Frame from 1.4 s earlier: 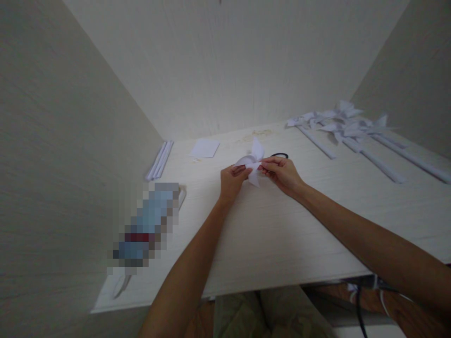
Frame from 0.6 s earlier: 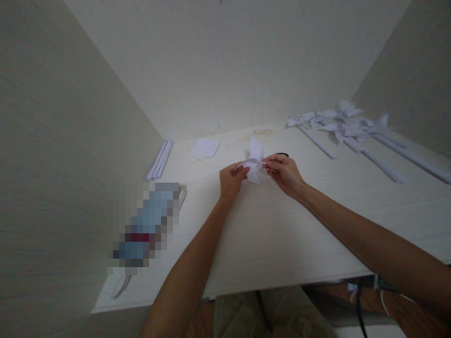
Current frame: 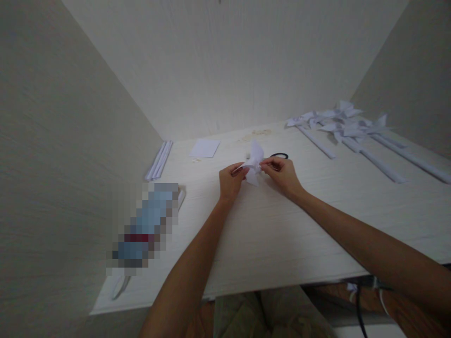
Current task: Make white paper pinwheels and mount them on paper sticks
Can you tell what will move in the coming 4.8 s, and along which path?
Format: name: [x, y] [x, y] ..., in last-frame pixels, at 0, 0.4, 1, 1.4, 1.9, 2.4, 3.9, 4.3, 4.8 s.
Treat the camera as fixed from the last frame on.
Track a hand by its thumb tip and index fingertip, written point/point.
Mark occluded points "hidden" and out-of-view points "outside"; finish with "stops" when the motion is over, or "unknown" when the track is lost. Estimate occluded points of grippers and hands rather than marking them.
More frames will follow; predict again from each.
left hand: [249, 169]/[249, 164] [250, 169]/[250, 164] [248, 170]/[249, 165] [247, 169]/[248, 164] [244, 165]/[248, 166] [244, 165]/[246, 172] [252, 173]/[251, 174] [251, 172]/[251, 170] [251, 172]/[252, 168]

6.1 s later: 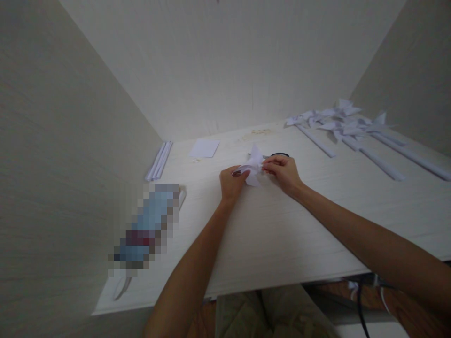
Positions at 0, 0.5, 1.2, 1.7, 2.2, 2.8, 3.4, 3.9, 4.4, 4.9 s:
right hand: [262, 166]/[264, 165] [260, 169]/[260, 168] stops

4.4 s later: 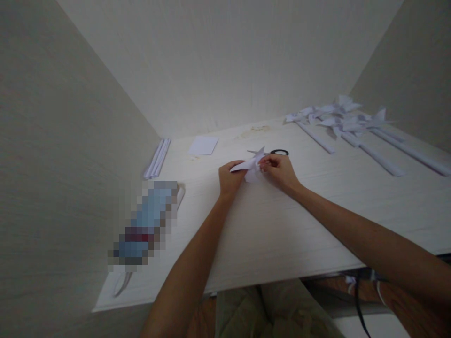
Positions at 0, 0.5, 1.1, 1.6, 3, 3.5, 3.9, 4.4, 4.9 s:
left hand: [248, 168]/[247, 162] [248, 168]/[248, 163] [247, 167]/[249, 163] [243, 164]/[245, 172] [246, 162]/[250, 168] [247, 163]/[251, 162] [245, 163]/[250, 165] [243, 161]/[248, 164] [246, 163]/[249, 173]
right hand: [263, 166]/[259, 166] [262, 167]/[258, 168] [260, 167]/[257, 167] [257, 170]/[254, 171] [257, 168]/[258, 169] [256, 166]/[260, 173] [258, 166]/[260, 172] [258, 166]/[260, 171] [259, 169]/[263, 175]

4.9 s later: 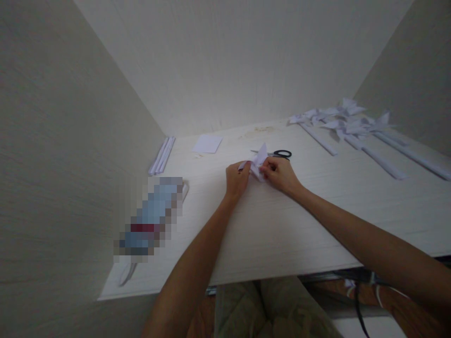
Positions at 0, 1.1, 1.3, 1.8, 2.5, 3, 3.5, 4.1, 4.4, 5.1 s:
left hand: [250, 162]/[252, 172] [247, 160]/[252, 166] [247, 160]/[251, 166] [248, 161]/[253, 168] [249, 161]/[254, 166] [249, 161]/[254, 166] [255, 170]/[260, 165] [251, 167]/[256, 169] [251, 168]/[258, 169] [252, 169]/[260, 169]
right hand: [262, 168]/[266, 174] [260, 167]/[264, 174] [260, 167]/[264, 174] [261, 168]/[263, 173] [260, 167]/[263, 171] [261, 166]/[263, 171] [265, 160]/[268, 170] [262, 163]/[268, 172] stops

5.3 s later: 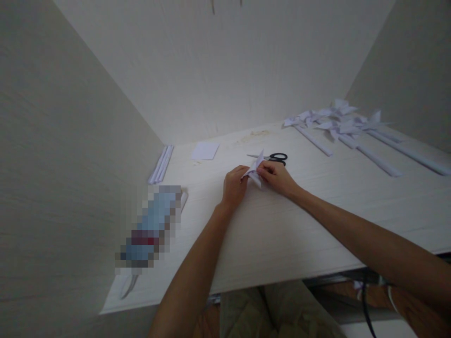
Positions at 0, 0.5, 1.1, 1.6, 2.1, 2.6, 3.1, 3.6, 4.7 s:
left hand: [248, 173]/[256, 173] [250, 172]/[252, 176] [252, 175]/[255, 177] [249, 173]/[251, 180] [250, 174]/[252, 178] [250, 173]/[252, 179] [246, 172]/[250, 177] [250, 173]/[251, 179] [249, 174]/[249, 181]
right hand: [257, 170]/[265, 177] [257, 167]/[260, 172] [257, 169]/[262, 173] [256, 166]/[259, 170] [255, 172]/[256, 170] [256, 170]/[259, 169] [256, 170]/[257, 166] [257, 170]/[256, 171] [257, 170]/[258, 170]

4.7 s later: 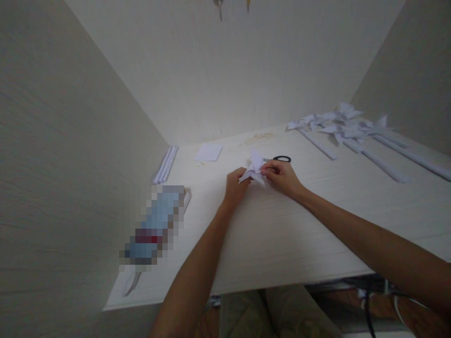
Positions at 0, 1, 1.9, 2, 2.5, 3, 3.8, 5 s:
white paper pinwheel: [254, 170] [254, 172] [252, 173] [252, 172] [254, 173] [254, 172] [240, 167] [233, 164]
left hand: [252, 175]/[253, 183] [252, 178]/[253, 185] [250, 179]/[252, 185] [249, 178]/[250, 185] [252, 179]/[249, 184] [252, 180]/[250, 185] [238, 173]/[241, 173] [238, 168]/[235, 167]
right hand: [261, 172]/[262, 172] [260, 173]/[260, 174] [258, 175]/[256, 174] [259, 173]/[257, 173] [258, 175]/[258, 176] [258, 174]/[259, 176] [279, 156]/[280, 155] [273, 161]/[274, 159]

